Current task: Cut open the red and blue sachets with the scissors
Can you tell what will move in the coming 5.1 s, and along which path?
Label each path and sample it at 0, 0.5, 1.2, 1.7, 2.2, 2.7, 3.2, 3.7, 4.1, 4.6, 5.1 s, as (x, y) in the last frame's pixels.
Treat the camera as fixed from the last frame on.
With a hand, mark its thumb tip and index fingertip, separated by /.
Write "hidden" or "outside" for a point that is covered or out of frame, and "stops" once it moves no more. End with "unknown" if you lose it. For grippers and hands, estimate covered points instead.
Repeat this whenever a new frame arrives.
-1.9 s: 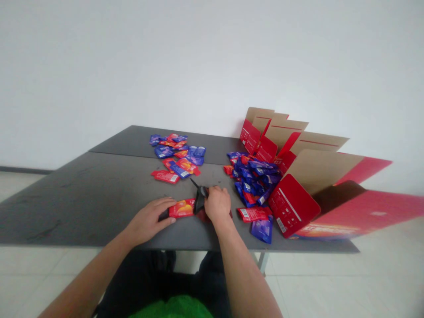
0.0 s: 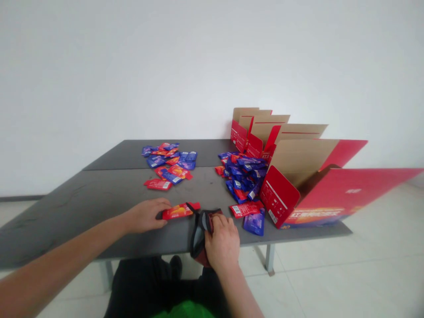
dark brown cloth with black trim and loop: (202, 235) (201, 235) (179, 208) (179, 206) (174, 210) (188, 196) (183, 216) (161, 220) (177, 213) (187, 207) (188, 205)
red sachet: (180, 211) (181, 202) (169, 208) (167, 210) (173, 207) (178, 205) (175, 210) (170, 216) (165, 221) (171, 216) (171, 215)
left hand: (166, 220)/(173, 212) (170, 206)/(166, 208) (170, 215)/(174, 204) (169, 214)/(174, 203) (168, 214)/(173, 204) (171, 216)/(173, 202) (172, 218)/(173, 206) (166, 215)/(172, 203) (167, 226)/(172, 208) stops
right hand: (211, 228)/(210, 223) (211, 228)/(209, 224) (186, 198)/(186, 198) (182, 200)/(182, 198) (177, 204)/(176, 203) (193, 192)/(194, 191) (186, 207)/(189, 205) (168, 213)/(167, 209) (180, 206)/(178, 204) (190, 200)/(188, 199) (191, 197)/(191, 198)

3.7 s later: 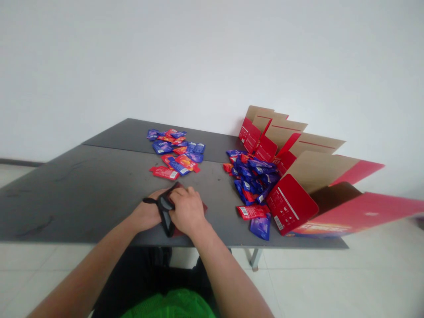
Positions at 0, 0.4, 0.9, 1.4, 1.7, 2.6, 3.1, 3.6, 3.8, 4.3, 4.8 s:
dark brown cloth with black trim and loop: (169, 211) (185, 207) (196, 202) (197, 200) (169, 215) (172, 208) (201, 198) (205, 206) (201, 234) (201, 236) (199, 229)
red sachet: (176, 208) (171, 212) (178, 208) (178, 207) hidden hidden (181, 204) (182, 204) (186, 202) (197, 188) (208, 176)
left hand: (174, 207)/(180, 195) (173, 217)/(179, 200) (173, 216)/(178, 200) (174, 215)/(177, 199) (171, 213)/(178, 204) (171, 213)/(177, 202) (173, 213)/(177, 198) stops
right hand: (176, 205)/(175, 201) (189, 200)/(187, 197) (199, 195)/(197, 194) (200, 192)/(199, 193) (175, 203)/(177, 202) (185, 197)/(185, 197) (205, 191)/(205, 190) (211, 202)/(211, 200) (209, 227)/(207, 220) (205, 230)/(205, 223) (200, 230)/(203, 225)

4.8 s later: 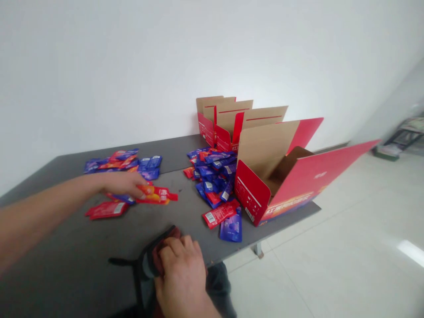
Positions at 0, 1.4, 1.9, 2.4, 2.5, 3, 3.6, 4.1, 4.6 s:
dark brown cloth with black trim and loop: (154, 269) (162, 262) (161, 258) (162, 258) (162, 258) (157, 264) (145, 263) (154, 245) (146, 250)
red sachet: (156, 195) (219, 155) stops
red sachet: (139, 186) (139, 186) (139, 186) (142, 185) (141, 183) (135, 185) (130, 252) (133, 251) (127, 250)
right hand: (156, 269)/(159, 260) (174, 271)/(160, 259) (168, 265)/(162, 259) (167, 262)/(162, 258) (167, 263)/(162, 258) (169, 270)/(159, 260) (148, 244)/(147, 236) (157, 232)/(157, 235) (148, 237)/(148, 239)

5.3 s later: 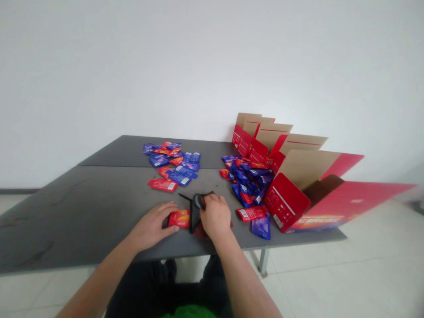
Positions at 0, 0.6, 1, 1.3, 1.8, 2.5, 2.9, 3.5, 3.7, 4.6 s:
dark brown cloth with black trim and loop: (198, 214) (171, 223) (203, 216) (175, 224) (171, 224) (197, 215) (173, 224) (187, 221) (205, 212) (188, 216)
right hand: (202, 207)/(201, 206) (182, 212)/(182, 211) (210, 209)/(208, 208) (183, 213)/(183, 214) (180, 213)/(179, 215) (202, 210)/(200, 209) (183, 211)/(182, 214) (195, 209)/(194, 210) (209, 204)/(209, 203) (195, 208)/(195, 207)

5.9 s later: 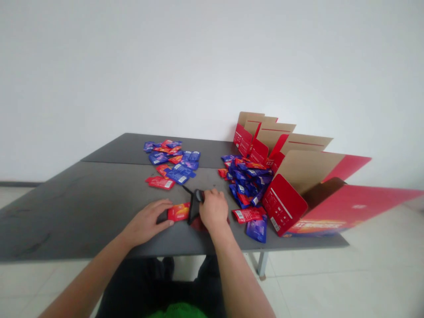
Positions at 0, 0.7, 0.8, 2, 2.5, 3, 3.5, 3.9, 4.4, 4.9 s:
dark brown cloth with black trim and loop: (197, 209) (167, 217) (167, 220) (193, 209) (178, 215) (194, 208) (174, 217) (185, 211) (184, 211) (187, 214)
left hand: (171, 220)/(174, 206) (168, 219)/(173, 208) (168, 219)/(173, 208) (171, 219)/(174, 206) (169, 220)/(173, 209) (171, 220)/(173, 207) (169, 219)/(174, 209) (170, 219)/(174, 207) (171, 218)/(177, 204) (176, 218)/(183, 203)
right hand: (203, 200)/(202, 199) (179, 204)/(177, 203) (178, 206)/(177, 206) (199, 203)/(198, 202) (186, 203)/(185, 205) (197, 202)/(199, 199) (179, 208)/(182, 207) (192, 200)/(194, 200) (191, 204)/(191, 202) (194, 206)/(193, 207)

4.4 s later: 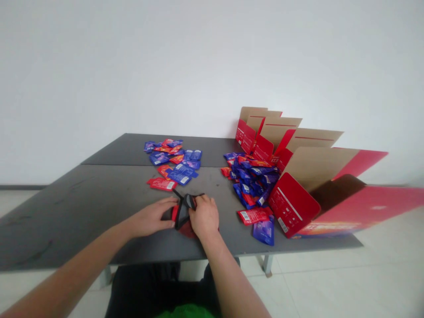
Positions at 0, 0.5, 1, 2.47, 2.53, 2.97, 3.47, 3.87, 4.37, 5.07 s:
dark brown cloth with black trim and loop: (187, 215) (190, 218) (181, 220) (207, 237) (206, 236) (205, 239) (168, 251) (182, 215) (186, 209) (179, 216)
red sachet: (175, 213) (177, 214) hidden (190, 203) (191, 198) (189, 199) (187, 199) (181, 205) (172, 213) (167, 220)
left hand: (174, 223)/(180, 207) (179, 222)/(185, 206) (177, 220)/(184, 207) (181, 209)/(181, 209) (181, 203)/(178, 207) (184, 201)/(181, 205) (182, 206)/(186, 198) (178, 212)/(186, 204) (178, 215)/(185, 204) (170, 226)/(177, 215)
right hand: (194, 207)/(194, 205) (197, 209)/(196, 210) (189, 209)/(187, 210) (214, 229)/(214, 223) (214, 229)/(214, 223) (212, 228)/(211, 224) (169, 237)/(170, 236) (187, 207)/(183, 203) (192, 199)/(191, 198) (180, 210)/(181, 205)

